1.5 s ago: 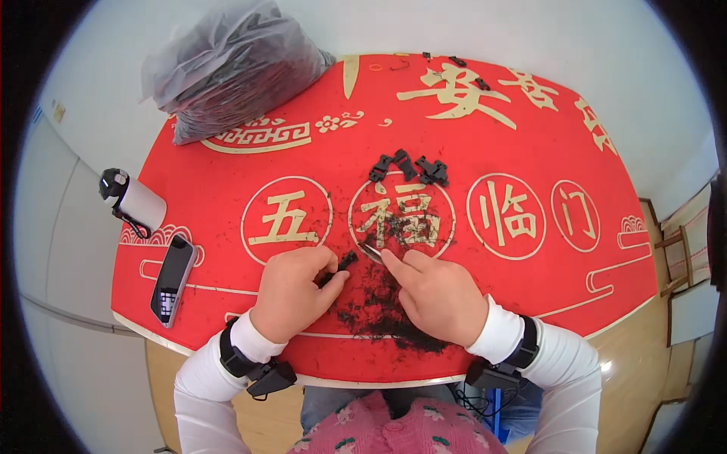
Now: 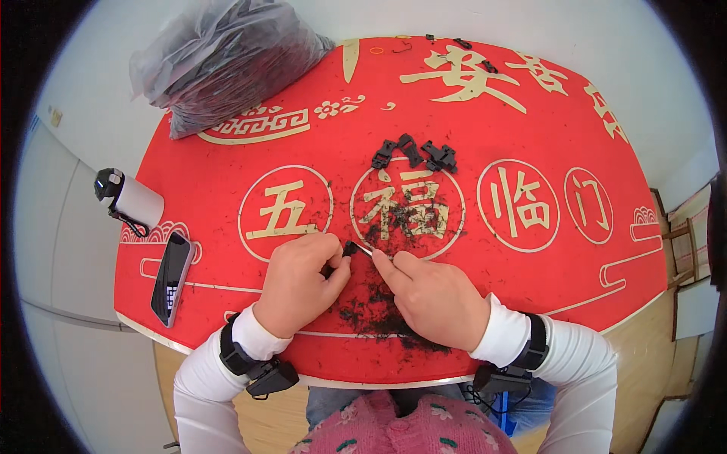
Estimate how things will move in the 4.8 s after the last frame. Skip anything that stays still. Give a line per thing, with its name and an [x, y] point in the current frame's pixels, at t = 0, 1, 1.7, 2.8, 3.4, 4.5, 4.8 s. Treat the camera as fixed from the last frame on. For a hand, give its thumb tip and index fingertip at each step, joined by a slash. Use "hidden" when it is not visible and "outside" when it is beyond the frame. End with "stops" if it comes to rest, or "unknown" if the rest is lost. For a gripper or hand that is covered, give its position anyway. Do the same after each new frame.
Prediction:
silver utility knife: [368, 252] [406, 232] [436, 227] [422, 228] [404, 237] [411, 280] [409, 278]
black plastic buckle: [342, 255] [385, 283] [390, 254] [386, 285] [381, 299] stops
left hand: [345, 261]/[329, 262] [374, 293]/[354, 283] [371, 269]/[378, 247] [387, 303]/[383, 280] [389, 299]/[395, 271] [371, 285]/[372, 278] [371, 281]/[374, 275]
right hand: [400, 293]/[379, 254] [406, 259]/[395, 240] [419, 256]/[423, 261] [408, 256]/[403, 253] [400, 272]/[399, 255] [408, 289]/[445, 277] [409, 285]/[447, 275]

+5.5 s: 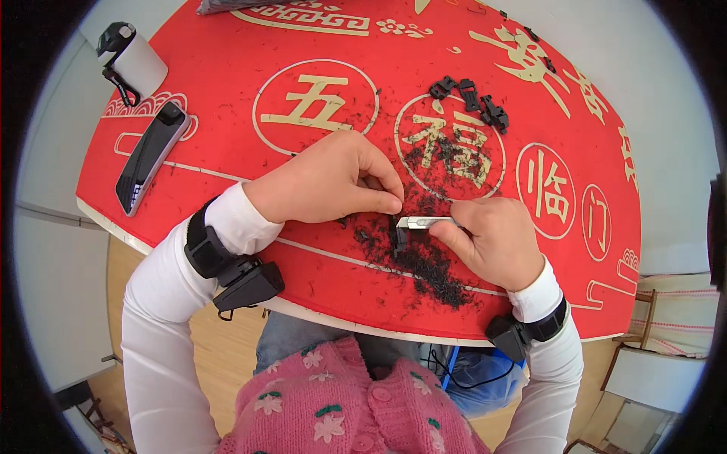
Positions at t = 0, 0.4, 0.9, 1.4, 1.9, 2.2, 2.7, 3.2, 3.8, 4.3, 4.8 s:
silver utility knife: [429, 222] [426, 229] [428, 223] [427, 228] [426, 235] [433, 233] [449, 189] [453, 186] [458, 186] [456, 186] hidden
black plastic buckle: [396, 233] [396, 234] [395, 234] [393, 233] [393, 233] [396, 228] [398, 215] [401, 207] [403, 198] [397, 192] [392, 203]
left hand: [394, 207]/[393, 203] [389, 207]/[390, 201] [388, 209]/[391, 203] [388, 211]/[390, 203] [384, 207]/[385, 201] [387, 204]/[386, 199] [383, 199]/[377, 196] [384, 189]/[375, 187] [385, 182]/[384, 172] [373, 198]/[381, 180] [355, 178]/[369, 175]
right hand: [432, 228]/[468, 233] [430, 234]/[469, 238] [430, 230]/[466, 234] [428, 237]/[467, 239] [429, 245]/[469, 244] [434, 241]/[468, 242] [459, 199]/[475, 219] [465, 195]/[477, 215] stops

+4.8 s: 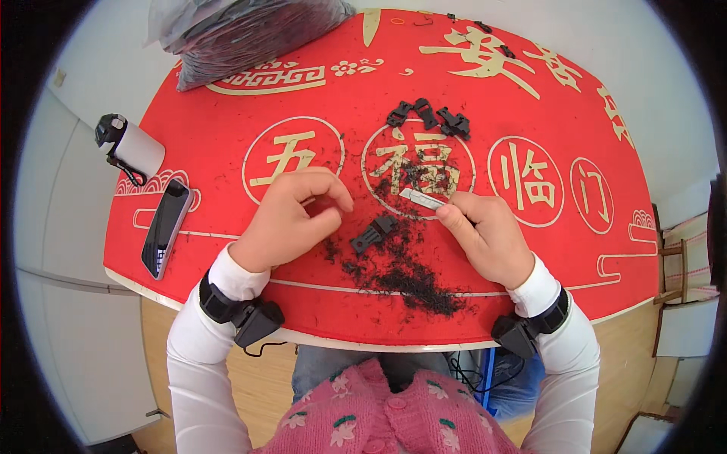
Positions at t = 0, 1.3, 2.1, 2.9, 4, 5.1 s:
silver utility knife: hidden [428, 205] [429, 192] [468, 149] [466, 145] [422, 215]
black plastic buckle: [373, 234] [377, 236] [369, 219] hidden hidden hidden
black plastic buckle: [399, 115] [399, 115] [399, 115] [399, 115] [393, 145] [357, 214]
left hand: [336, 219]/[347, 214] [362, 246]/[365, 220] [347, 218]/[350, 208] outside [385, 162]/[382, 135] [362, 227]/[353, 207]

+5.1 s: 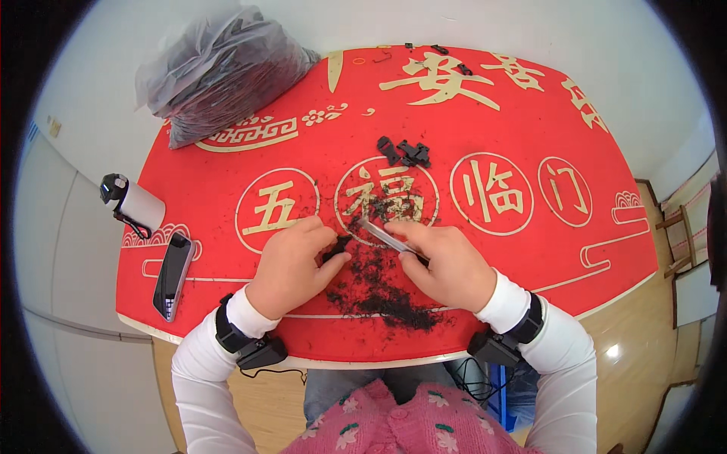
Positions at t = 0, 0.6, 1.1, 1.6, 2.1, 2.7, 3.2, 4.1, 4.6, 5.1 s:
silver utility knife: [393, 242] [365, 243] [360, 245] [357, 244] [362, 239] [388, 231] [388, 233] [403, 223] [412, 211] [403, 242]
black plastic buckle: [335, 249] [337, 255] [338, 252] [338, 251] [337, 248] [363, 264] [372, 274] [366, 251] [352, 258] [347, 267]
left hand: [343, 259]/[332, 243] [336, 260]/[329, 255] [336, 259]/[326, 256] [337, 259]/[327, 258] [338, 256]/[327, 252] [362, 278]/[355, 267] [365, 285]/[369, 271] [367, 268]/[372, 251] [333, 255]/[344, 245] [339, 267]/[350, 252]
right hand: [408, 253]/[390, 222] [398, 282]/[376, 242] [389, 284]/[369, 243] [387, 284]/[366, 244] [393, 270]/[370, 235] [388, 259]/[383, 253] [389, 267]/[389, 272] [390, 258]/[390, 256] [409, 226]/[413, 230] [409, 247]/[427, 247]

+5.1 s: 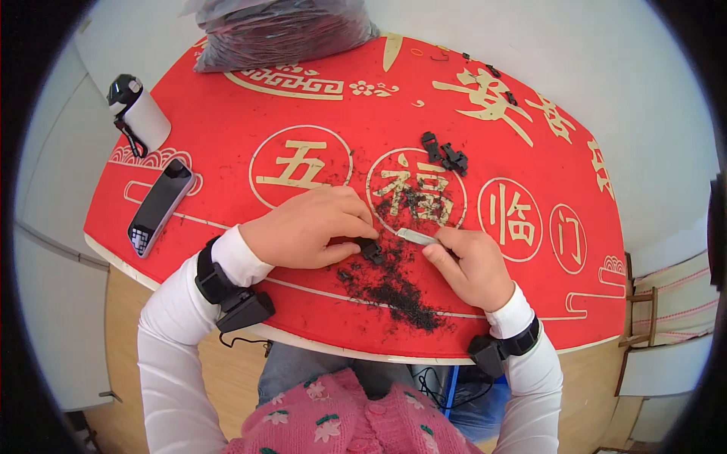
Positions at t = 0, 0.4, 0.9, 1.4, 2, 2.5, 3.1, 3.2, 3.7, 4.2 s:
silver utility knife: [424, 239] [423, 244] [421, 253] [418, 254] [419, 255] [417, 253] [412, 241] [412, 239] [410, 238] [426, 219]
left hand: [354, 246]/[371, 235] [360, 258]/[362, 237] [359, 258]/[358, 240] [359, 258]/[357, 243] [359, 258]/[359, 240] [360, 259]/[359, 243] [359, 262]/[353, 247] [361, 261]/[355, 245] [372, 261]/[355, 250] [371, 261]/[355, 249]
right hand: [430, 246]/[443, 251] [428, 251]/[440, 248] [433, 258]/[443, 251] [427, 259]/[441, 253] [430, 258]/[441, 252] [427, 257]/[442, 253] [423, 248]/[440, 248] [422, 246]/[441, 246] [417, 247]/[435, 247] [435, 230]/[444, 232]

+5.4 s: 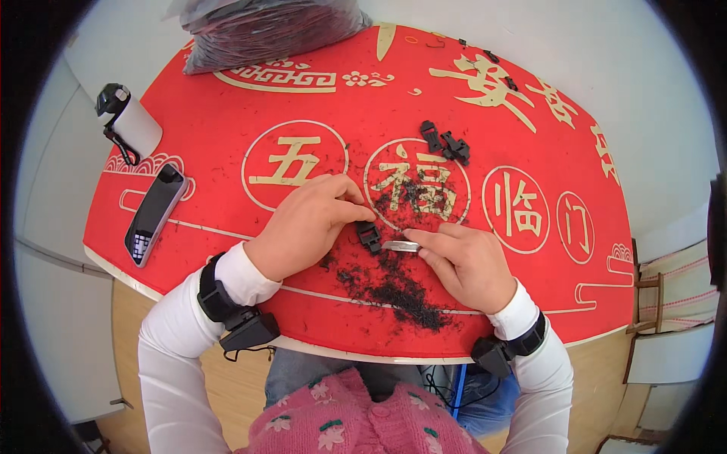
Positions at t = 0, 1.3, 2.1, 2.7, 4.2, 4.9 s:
black plastic buckle: [367, 234] [366, 235] [366, 241] [363, 238] [363, 239] [348, 231]
left hand: [344, 219]/[367, 214] [347, 224]/[359, 217] [367, 257]/[344, 257] [366, 253]/[347, 253] [360, 254]/[342, 251] [352, 245]/[340, 230]
right hand: [429, 251]/[414, 232] [423, 253]/[407, 232] [420, 263]/[401, 232] [409, 268]/[392, 235] [410, 264]/[395, 226] [413, 259]/[401, 223]

